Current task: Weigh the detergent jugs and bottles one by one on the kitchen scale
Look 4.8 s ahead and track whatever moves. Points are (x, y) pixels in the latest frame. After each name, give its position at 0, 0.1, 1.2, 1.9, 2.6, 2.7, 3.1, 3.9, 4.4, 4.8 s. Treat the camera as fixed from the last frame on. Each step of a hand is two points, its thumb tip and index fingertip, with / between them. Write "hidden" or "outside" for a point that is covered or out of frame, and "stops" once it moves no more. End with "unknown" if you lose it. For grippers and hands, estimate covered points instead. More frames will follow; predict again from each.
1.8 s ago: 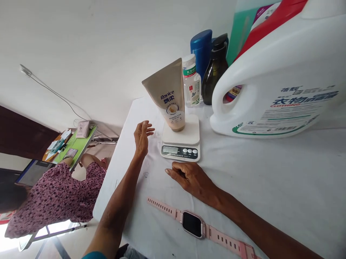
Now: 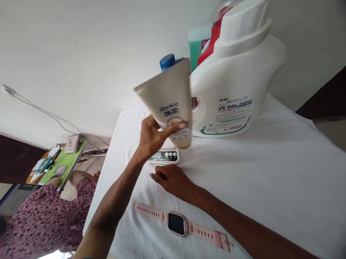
beige Rejoice conditioner tube: (171, 106) (198, 113) (234, 130) stops
small clear bottle with white cap: (160, 94) (160, 94) (160, 94) (147, 103) (152, 121) stops
left hand: (187, 123)/(180, 120) (213, 130)/(203, 125) (173, 99)/(159, 91) (158, 108)/(148, 104) (162, 128)/(151, 119) (153, 126)/(149, 118) (127, 133)/(136, 135) (134, 132)/(139, 136) (138, 128)/(133, 124) (137, 123)/(130, 120)

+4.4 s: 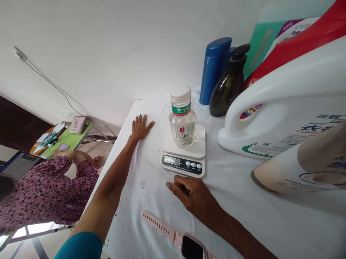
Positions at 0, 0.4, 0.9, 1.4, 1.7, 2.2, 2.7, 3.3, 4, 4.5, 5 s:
small clear bottle with white cap: (183, 119) (183, 119) (181, 118) (144, 93) (142, 85) (146, 86) (141, 78) stops
large white detergent jug: (295, 97) (295, 97) (295, 97) (295, 97) (295, 97) (295, 97) outside outside (187, 93) (181, 98) (179, 94)
left hand: (153, 123)/(147, 117) (153, 116)/(144, 111) (195, 140)/(185, 125) (153, 101)/(145, 98) (150, 93)/(142, 91) (159, 92)/(144, 92) (318, 73)/(272, 103) outside/(261, 75) (158, 79)/(146, 105) (146, 86)/(147, 107) (131, 118)/(144, 124)

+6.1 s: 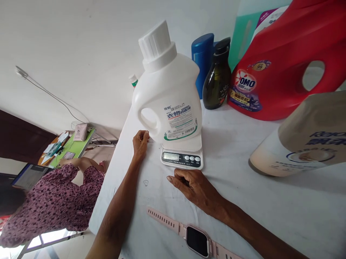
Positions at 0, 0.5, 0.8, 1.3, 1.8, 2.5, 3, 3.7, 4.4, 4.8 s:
large white detergent jug: (169, 93) (169, 93) (169, 93) (169, 93) (170, 97) (131, 93) (127, 98) stops
dark olive pump bottle: (217, 79) (217, 79) (217, 79) (217, 79) (217, 79) (217, 79) (217, 79) (217, 79) (217, 77) (197, 74)
left hand: (147, 132)/(148, 137) (148, 133)/(148, 138) (148, 133)/(148, 138) (140, 128)/(147, 136) (138, 101)/(145, 115) (120, 90)/(120, 104) (119, 93)/(120, 101) (171, 78)/(158, 74) (233, 86)/(212, 81) (212, 85)/(197, 78)

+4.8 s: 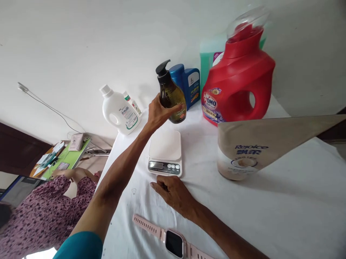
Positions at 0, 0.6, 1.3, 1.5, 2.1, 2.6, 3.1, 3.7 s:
dark olive pump bottle: (172, 96) (155, 128) stops
left hand: (183, 106)/(172, 99) (162, 138)/(153, 130) (133, 134)/(141, 138) (133, 138)/(140, 143) (141, 141)/(143, 144) (142, 142)/(143, 144) (143, 142)/(143, 144) (139, 141)/(143, 141)

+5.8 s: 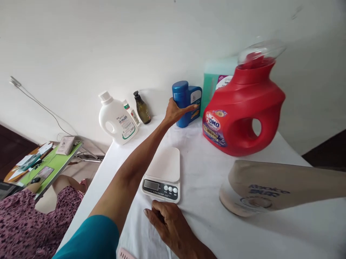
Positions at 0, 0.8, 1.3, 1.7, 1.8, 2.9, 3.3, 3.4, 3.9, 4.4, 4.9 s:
blue plastic bottle: (187, 104) (149, 106) (150, 148) (151, 148) (151, 149) (152, 146) (152, 146) (152, 146) (152, 146) (152, 146) (151, 149)
left hand: (195, 104)/(178, 98) (152, 107)/(144, 97) (149, 151)/(146, 138) (148, 153)/(147, 139) (143, 154)/(145, 140) (126, 153)/(138, 158) (129, 154)/(139, 160) (130, 154)/(139, 160) (131, 154)/(139, 161) (125, 160)/(135, 152) (155, 161)/(149, 150)

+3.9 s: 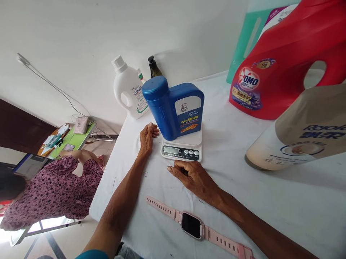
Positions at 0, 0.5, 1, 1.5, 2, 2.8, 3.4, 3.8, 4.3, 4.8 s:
beige Rejoice conditioner tube: (300, 132) (300, 132) (300, 132) (300, 132) (300, 132) (224, 104) (182, 88) (170, 99) stops
blue plastic bottle: (176, 109) (176, 109) (176, 111) (154, 86) (156, 85) (149, 79) stops
left hand: (151, 122)/(158, 130) (147, 125)/(155, 120) (181, 123)/(171, 115) (159, 89)/(148, 86) (162, 90)/(150, 89) unknown

